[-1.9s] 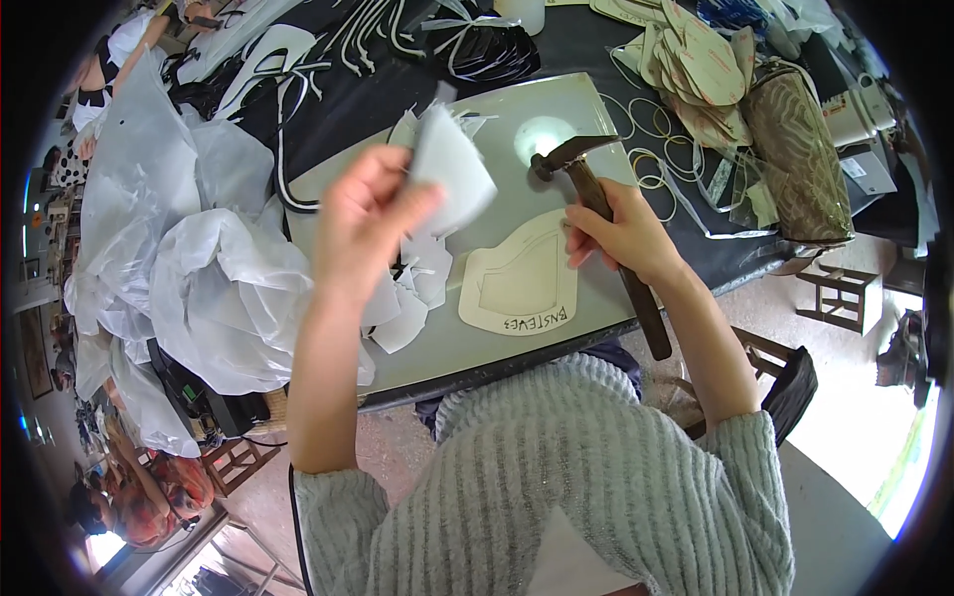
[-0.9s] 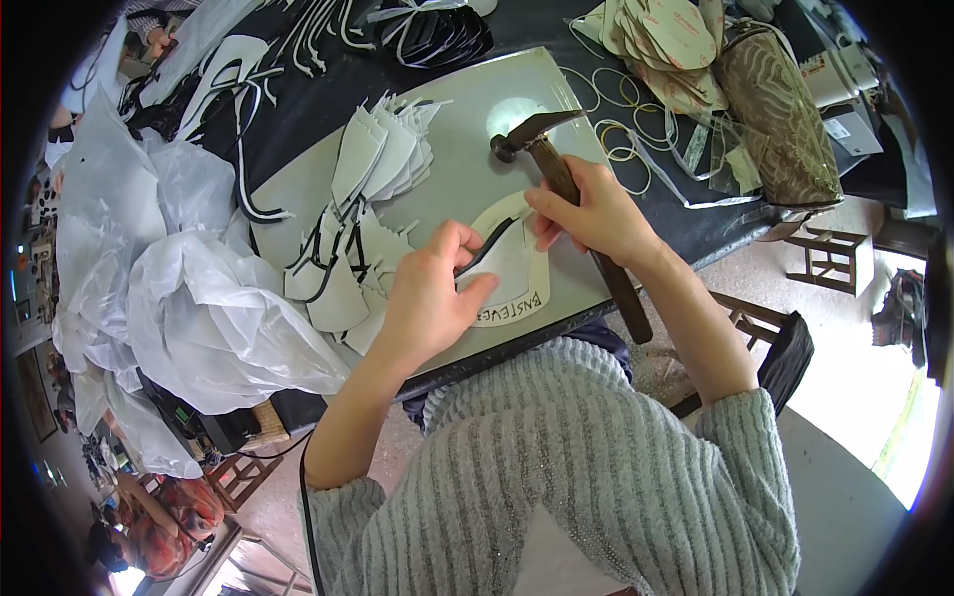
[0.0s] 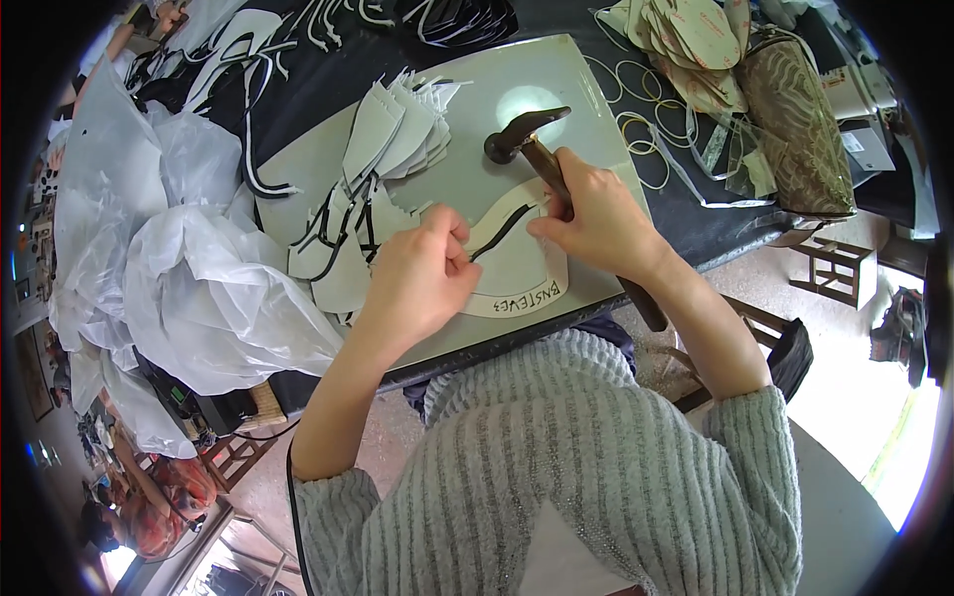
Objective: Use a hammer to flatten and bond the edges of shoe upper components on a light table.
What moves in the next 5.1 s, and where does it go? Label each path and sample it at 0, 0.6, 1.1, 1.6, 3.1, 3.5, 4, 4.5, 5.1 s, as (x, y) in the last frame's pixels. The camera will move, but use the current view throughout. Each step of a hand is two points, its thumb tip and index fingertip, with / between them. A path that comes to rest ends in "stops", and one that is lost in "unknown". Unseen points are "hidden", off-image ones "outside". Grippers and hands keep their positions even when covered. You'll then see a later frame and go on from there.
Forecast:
wooden-handled hammer: (550, 171) (590, 201) (586, 215) (592, 212) (594, 202) (587, 226) (592, 173) (543, 169) (585, 218)
white shoe upper piece with black trim: (510, 262) (526, 258) (535, 260) (535, 259) (536, 262) (536, 265) (531, 266) (526, 267) (522, 267)
cream template with handwritten label: (523, 268) (539, 259) (547, 255) (547, 256) (546, 258) (546, 262) (542, 261) (540, 263) (539, 270)
left hand: (469, 270)/(459, 239) (519, 267)/(512, 236) (515, 242)/(515, 229) (520, 249)/(523, 230) (514, 262)/(521, 232) (513, 259)/(519, 229) (514, 242)/(513, 235) (524, 263)/(514, 227) (528, 281)/(526, 244)
right hand: (540, 224)/(563, 192) (595, 218)/(616, 217) (593, 237)/(620, 224) (601, 235)/(630, 220) (595, 229)/(627, 208) (591, 239)/(622, 221) (572, 222)/(604, 206) (549, 224)/(567, 190) (574, 285)/(604, 230)

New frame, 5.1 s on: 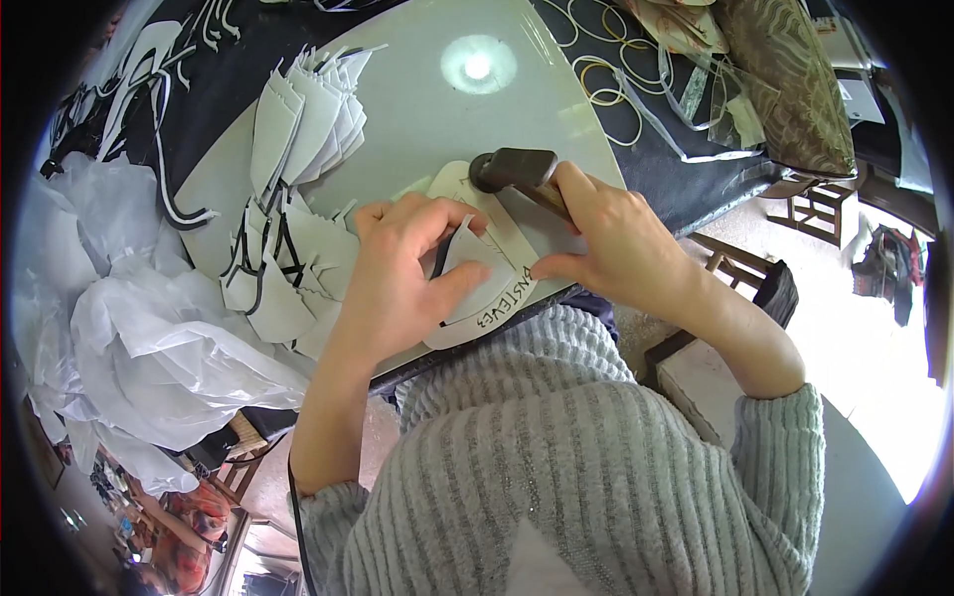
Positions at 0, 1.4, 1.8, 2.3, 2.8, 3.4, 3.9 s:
wooden-handled hammer: (543, 189) (546, 203) (556, 194) (538, 200) (538, 200) (540, 199) (531, 215)
white shoe upper piece with black trim: (473, 259) (487, 254) (484, 255) (489, 257) (491, 256) stops
cream template with handwritten label: (493, 261) (499, 249) (496, 246) stops
left hand: (482, 273)/(474, 231) (472, 274)/(473, 238) (465, 253)/(460, 218) (467, 259)/(464, 220) (466, 263)/(460, 222) (470, 256)/(467, 224) (474, 267)/(464, 230)
right hand: (538, 269)/(566, 202) (547, 216)/(588, 199) (553, 220)/(591, 198) (543, 221)/(587, 197) (541, 220)/(588, 202) (540, 226)/(584, 209) (529, 239)/(578, 222)

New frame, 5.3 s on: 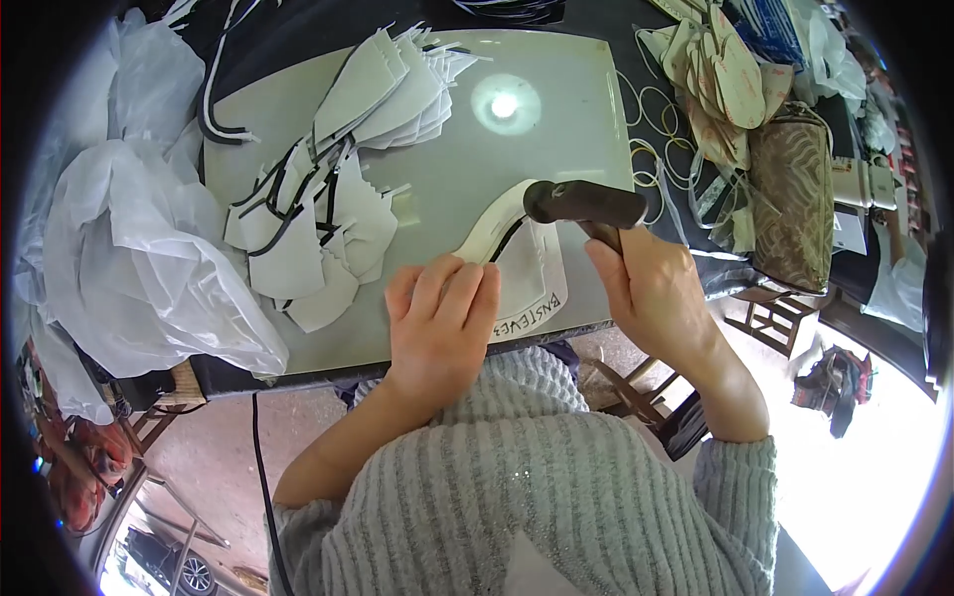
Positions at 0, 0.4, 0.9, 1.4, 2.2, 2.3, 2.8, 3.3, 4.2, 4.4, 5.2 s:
wooden-handled hammer: (599, 223) (561, 272) (565, 266) (576, 286) (548, 287) (547, 287) (537, 295) (509, 295) (581, 249) (560, 268) (579, 249)
white shoe upper piece with black trim: (517, 271) (515, 284) (508, 286) (509, 290) (499, 301) (496, 302) (519, 269) (518, 264) (504, 284) stops
cream template with handwritten label: (519, 262) (515, 269) (509, 268) (508, 275) (503, 266) (502, 265) (507, 264) (507, 261) (501, 274) stops
left hand: (479, 293)/(493, 271) (473, 295)/(493, 271) (464, 299)/(476, 274) (473, 314)/(478, 282) (463, 308)/(470, 288) (463, 309)/(470, 288) (464, 310)/(462, 294) (455, 314)/(457, 303) (459, 311)/(463, 287) (451, 301)/(451, 278) (448, 272)/(450, 248)
right hand: (582, 248)/(615, 250) (561, 281)/(596, 278) (555, 286)/(594, 278) (546, 296)/(588, 288) (547, 299)/(585, 281) (570, 301)/(584, 279) (556, 311)/(572, 287) (523, 308)/(554, 290) (557, 277)/(596, 268) (552, 289)/(590, 278) (576, 268)/(604, 257)

